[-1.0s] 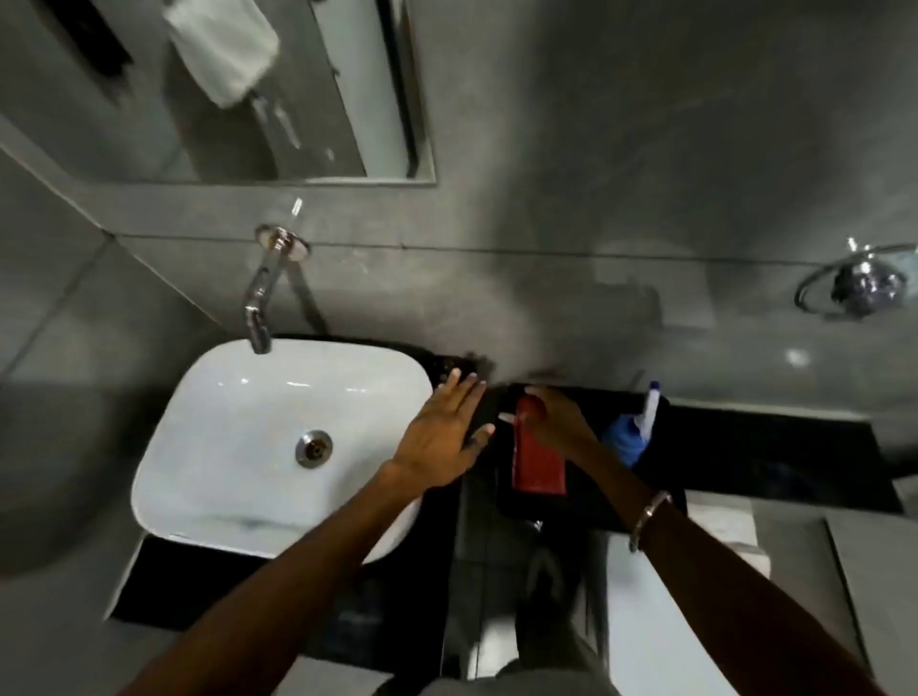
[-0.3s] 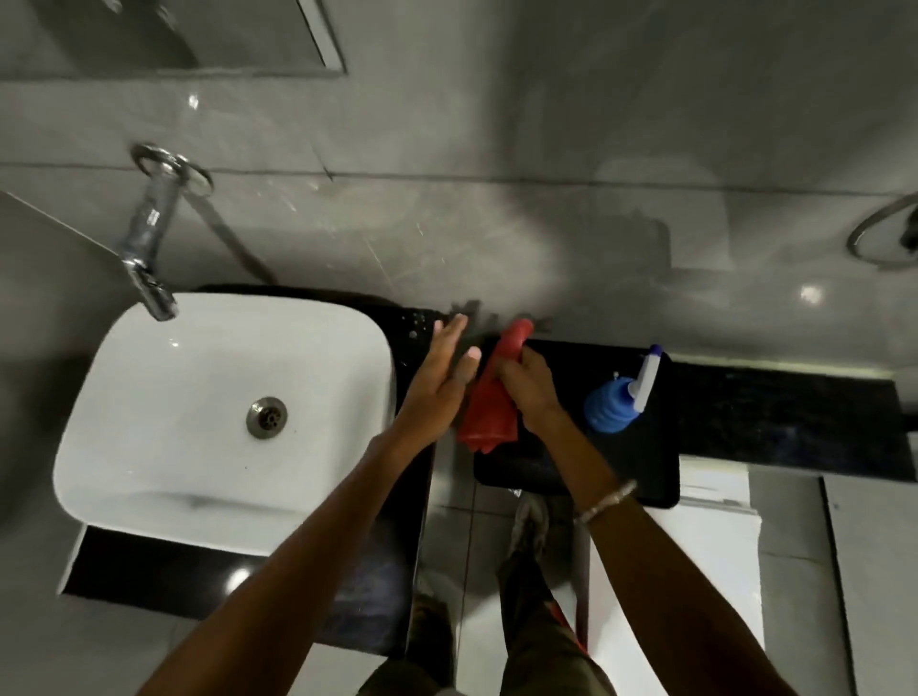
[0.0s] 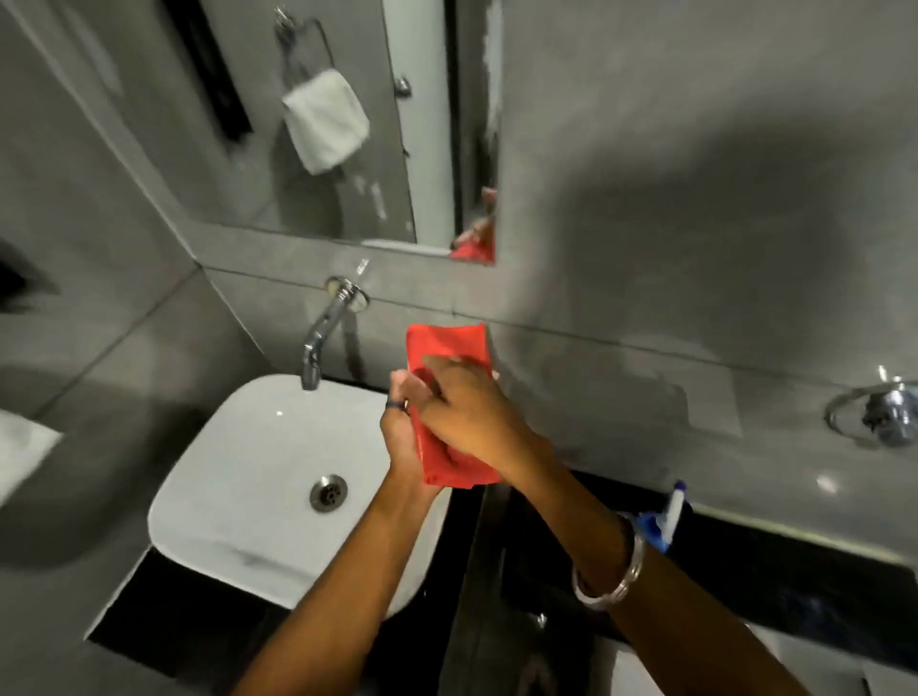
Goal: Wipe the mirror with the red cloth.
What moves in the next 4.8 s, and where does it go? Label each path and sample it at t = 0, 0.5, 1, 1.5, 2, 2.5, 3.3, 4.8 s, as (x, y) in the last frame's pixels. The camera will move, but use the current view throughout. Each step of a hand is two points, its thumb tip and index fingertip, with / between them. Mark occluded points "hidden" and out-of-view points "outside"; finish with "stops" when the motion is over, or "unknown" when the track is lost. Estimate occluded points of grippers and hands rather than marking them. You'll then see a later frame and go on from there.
folded red cloth: (450, 403) outside outside hidden outside outside (465, 238) outside
left hand: (418, 365)/(469, 359) outside unknown
right hand: (398, 375)/(418, 394) outside unknown

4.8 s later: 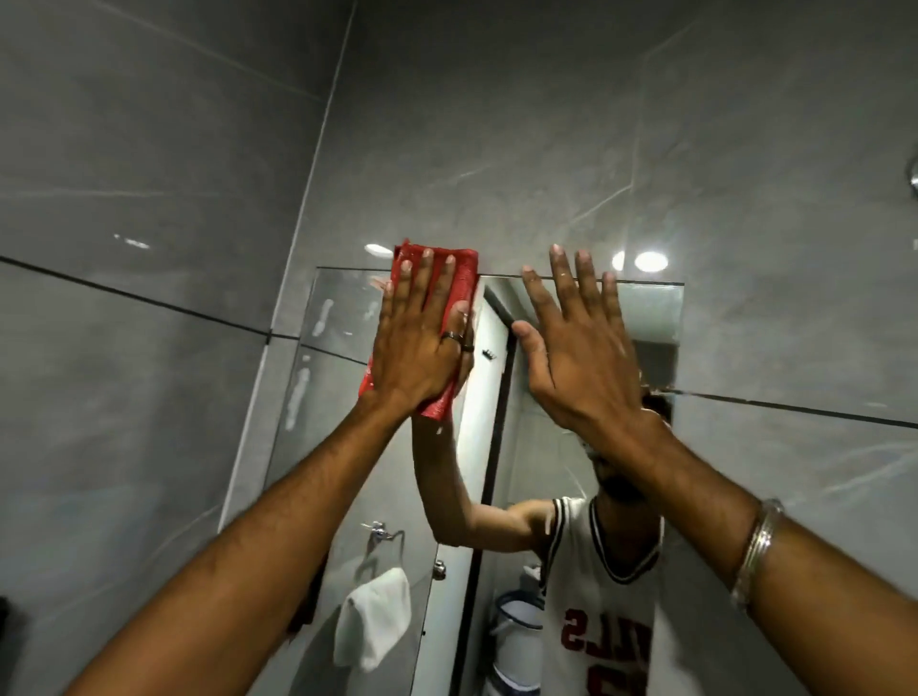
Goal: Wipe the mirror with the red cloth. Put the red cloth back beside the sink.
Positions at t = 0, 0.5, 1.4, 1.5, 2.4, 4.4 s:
folded red cloth: (425, 330) (319, 318) outside outside outside hidden
left hand: (455, 310)/(437, 261) (343, 301)/(325, 258) outside/(245, 637) outside/(262, 644) outside/(578, 676) outside
right hand: (518, 323)/(533, 263) (386, 347)/(402, 292) outside/(372, 621) outside/(413, 633) outside/(696, 659) unknown

